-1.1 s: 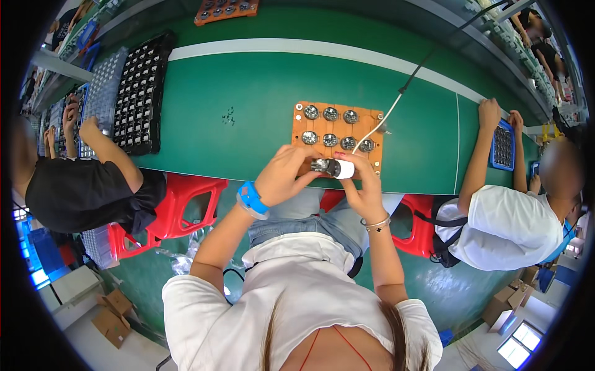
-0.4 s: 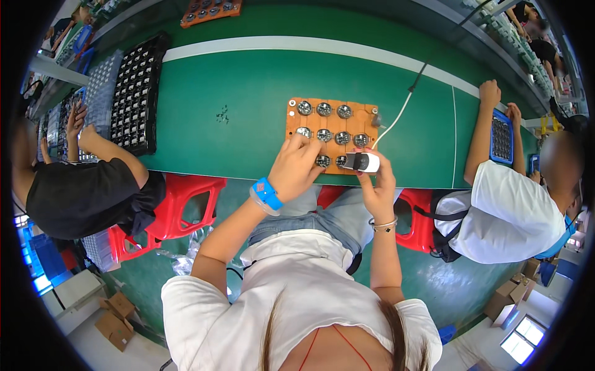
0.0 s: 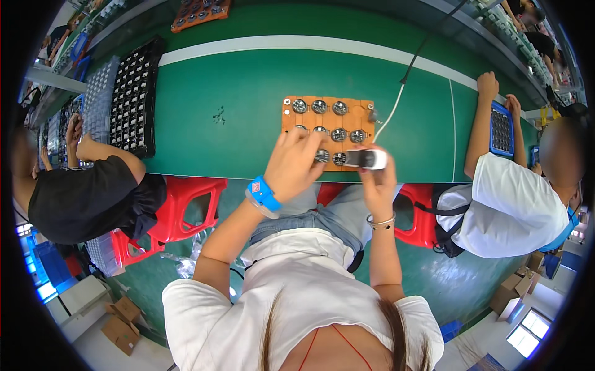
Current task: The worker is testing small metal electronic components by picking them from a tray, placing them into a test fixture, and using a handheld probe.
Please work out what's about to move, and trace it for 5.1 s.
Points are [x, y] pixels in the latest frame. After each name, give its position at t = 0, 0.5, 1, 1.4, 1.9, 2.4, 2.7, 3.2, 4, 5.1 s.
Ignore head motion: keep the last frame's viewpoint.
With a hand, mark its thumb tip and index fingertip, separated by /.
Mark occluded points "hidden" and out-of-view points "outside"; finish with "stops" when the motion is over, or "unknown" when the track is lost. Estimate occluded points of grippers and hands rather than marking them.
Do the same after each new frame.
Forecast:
orange fixture tray: [328, 134] [328, 134] [328, 134] [328, 134] [328, 134] [333, 134] [333, 100] [343, 22] outside outside
white and black corded test probe: [366, 159] [367, 163] [398, 161] [381, 161] [414, 154] [409, 157] [408, 158] [405, 161] [406, 146] [367, 130]
round metal component: [322, 156] hidden hidden hidden hidden [317, 159] [321, 126] [332, 32] hidden hidden
round metal component: [339, 159] [348, 160] hidden hidden hidden [337, 160] [341, 126] [350, 34] hidden hidden
round metal component: hidden hidden [357, 159] [366, 159] [359, 162] [358, 162] [362, 128] [370, 36] hidden hidden
left hand: [323, 165]/[326, 142] [345, 168]/[349, 150] [349, 164]/[358, 144] [362, 166]/[366, 152] [355, 170]/[361, 147] [331, 173]/[321, 134] [335, 140]/[324, 98] [345, 45]/[336, 9] [349, 123]/[344, 87] [342, 142]/[340, 115]
right hand: [362, 166]/[371, 145] [366, 170]/[371, 149] [392, 167]/[403, 148] [380, 167]/[387, 147] [407, 162]/[421, 148] [405, 163]/[417, 152] [404, 163]/[415, 153] [404, 163]/[414, 153] [399, 151]/[415, 139] [365, 137]/[374, 121]

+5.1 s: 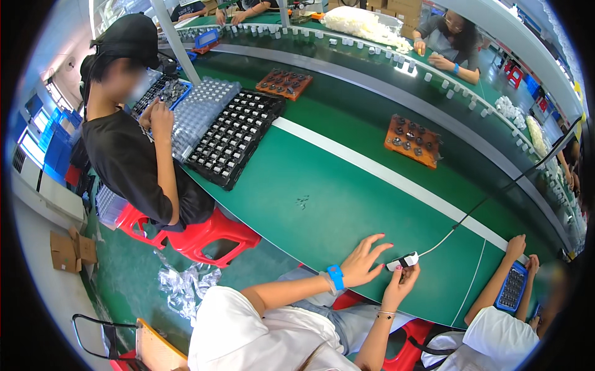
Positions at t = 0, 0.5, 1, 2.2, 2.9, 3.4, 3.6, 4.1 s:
white and black corded test probe: [403, 262] [403, 263] [404, 263] [401, 263] [390, 262] [390, 261] [389, 262] [382, 263]
right hand: [399, 267]/[411, 257] [399, 268]/[411, 258] [400, 269]/[413, 259] [398, 268]/[411, 257] [385, 267]/[401, 251] [387, 270]/[413, 253] [389, 270]/[414, 255] [382, 271]/[408, 254]

